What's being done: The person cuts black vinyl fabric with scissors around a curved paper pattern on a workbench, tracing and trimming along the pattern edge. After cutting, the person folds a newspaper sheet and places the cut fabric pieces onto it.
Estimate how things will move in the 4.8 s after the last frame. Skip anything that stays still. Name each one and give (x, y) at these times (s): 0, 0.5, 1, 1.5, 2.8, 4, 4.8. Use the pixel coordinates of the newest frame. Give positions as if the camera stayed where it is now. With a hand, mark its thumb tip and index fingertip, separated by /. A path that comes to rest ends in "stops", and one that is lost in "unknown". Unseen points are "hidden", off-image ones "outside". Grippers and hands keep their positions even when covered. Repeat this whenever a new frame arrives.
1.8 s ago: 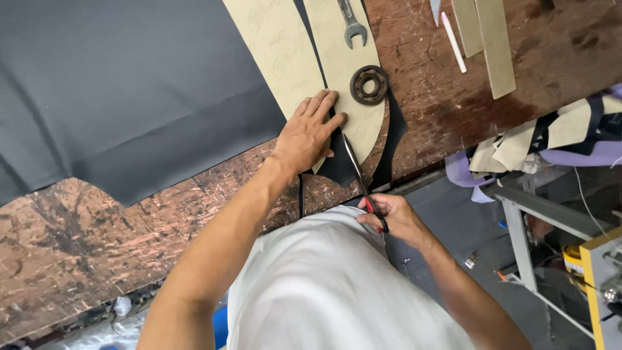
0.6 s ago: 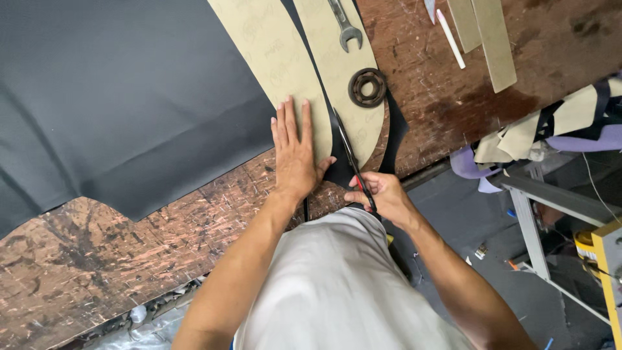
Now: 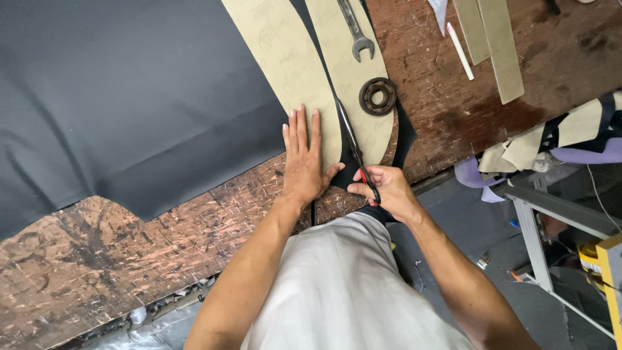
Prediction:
red-handled scissors: (359, 161) (353, 145) (343, 119) (335, 92) (315, 31) (425, 103) (457, 112)
steel wrench: (352, 21) (352, 21) (352, 21) (352, 21) (352, 21) (352, 21) (353, 51)
curved beige pattern piece: (358, 75) (358, 75) (358, 75) (358, 75) (358, 75) (327, 72) (342, 59)
left hand: (342, 169)/(313, 110) (339, 170)/(312, 112) (341, 170)/(312, 113) (341, 170)/(313, 115) (342, 171)/(314, 117) (386, 160)/(377, 150) (379, 164)/(374, 157)
right hand: (349, 189)/(354, 182) (343, 171)/(346, 166) (334, 148)/(339, 145) (326, 122)/(330, 118) (307, 62)/(315, 61) (408, 139)/(421, 132) (347, 68)/(351, 45)

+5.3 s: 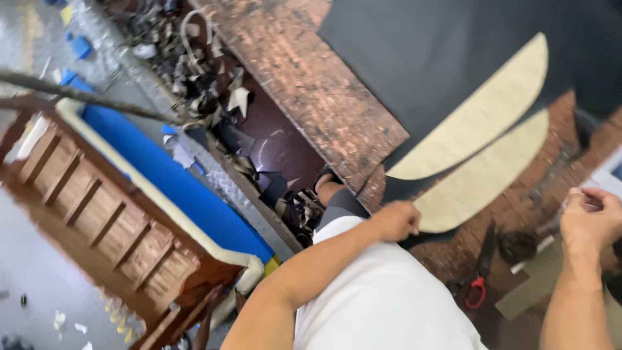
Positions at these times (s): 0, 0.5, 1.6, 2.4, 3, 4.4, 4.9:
white marking pencil: (533, 255) (544, 263) (504, 247) (495, 264) (480, 295) (452, 248) (450, 243)
curved beige pattern piece: (483, 177) (449, 155) (500, 186) (449, 201) (516, 136) (503, 178) (503, 178)
curved black vinyl piece with beige backing: hidden (467, 194) hidden (445, 161) (488, 168) (462, 148) (466, 141)
left hand: (416, 230)/(414, 226) (379, 188)/(375, 186) (410, 238)/(431, 228) (501, 153)/(514, 141) (436, 226)/(435, 208) (426, 233)/(448, 202) (421, 244)/(451, 202)
right hand: (572, 185)/(578, 185) (528, 278)/(535, 278) (484, 260)/(484, 258) (476, 280)/(481, 261) (484, 284)/(468, 283) (446, 243)/(448, 230) (441, 242)/(444, 234)

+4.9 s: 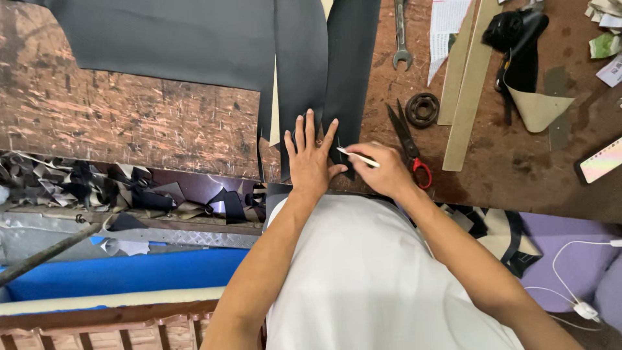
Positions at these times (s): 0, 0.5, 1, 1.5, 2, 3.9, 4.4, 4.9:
white marking pencil: (358, 157) (362, 150) (365, 137) (368, 124) (371, 111) hidden hidden hidden
curved black vinyl piece with beige backing: (301, 68) (301, 68) (301, 68) (292, 49) (292, 47) (174, 176) (155, 90) (110, 61)
left hand: (346, 170)/(336, 117) (345, 167)/(334, 113) (342, 161)/(330, 109) (306, 129)/(275, 105) (301, 124)/(276, 93) (91, 166)/(87, 152) (207, 101)/(191, 84) (175, 94)/(160, 72)
right hand: (354, 160)/(351, 150) (356, 150)/(350, 143) (423, 67)/(421, 49) (404, 85)/(394, 68) (327, 125)/(352, 96) unknown

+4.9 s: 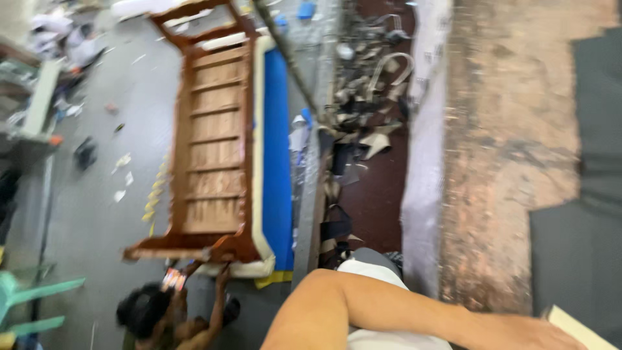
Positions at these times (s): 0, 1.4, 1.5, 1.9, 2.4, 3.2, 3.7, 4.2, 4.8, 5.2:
left hand: outside (563, 332)/(582, 336) (570, 313)/(587, 311) outside outside outside outside outside outside outside
right hand: (594, 330)/(592, 316) outside outside outside outside outside outside outside outside outside

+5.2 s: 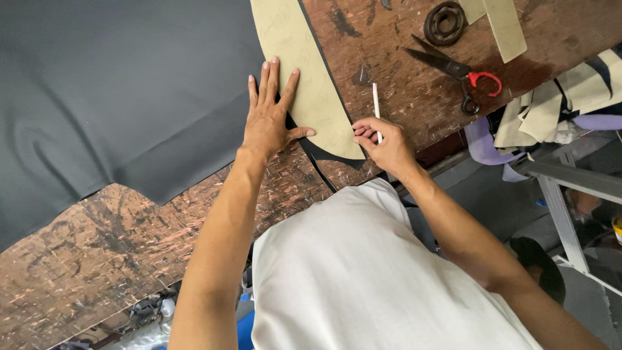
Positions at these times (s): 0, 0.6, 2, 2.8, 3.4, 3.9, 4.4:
white marking pencil: (377, 112) (377, 112) (380, 112) (379, 112) (381, 110) (487, 23) (471, 20)
right hand: (354, 139)/(354, 127) (354, 139)/(354, 126) (358, 139)/(355, 119) (357, 137)/(355, 118) (362, 132)/(358, 116) (441, 41)/outside (424, 45)/outside

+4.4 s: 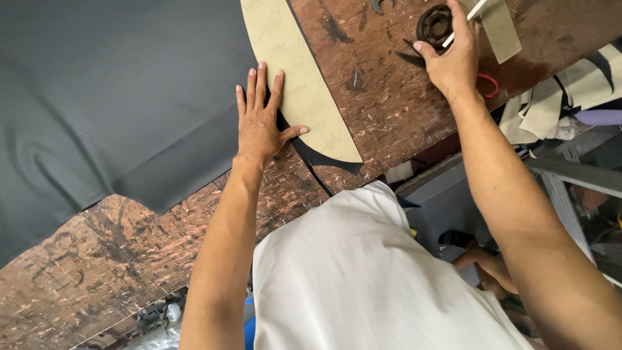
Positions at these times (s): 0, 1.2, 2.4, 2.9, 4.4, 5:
red-handled scissors: (416, 59) (416, 59) (416, 59) (416, 59) (420, 193) (412, 195)
steel wrench: (382, 5) outside (303, 31) stops
round metal bearing: (436, 26) (332, 122) (332, 122) (332, 122) hidden hidden
white marking pencil: (465, 21) outside outside outside stops
left hand: (308, 136)/(279, 71) (314, 142)/(279, 70) (317, 139)/(284, 70) (352, 150)/(332, 96) (345, 143)/(325, 97) (341, 139)/(324, 95)
right hand: (417, 47)/outside (368, 14)/outside (304, 26)/(308, 21) (459, 61)/(476, 34) (444, 184)/(433, 169) (443, 183)/(433, 164)

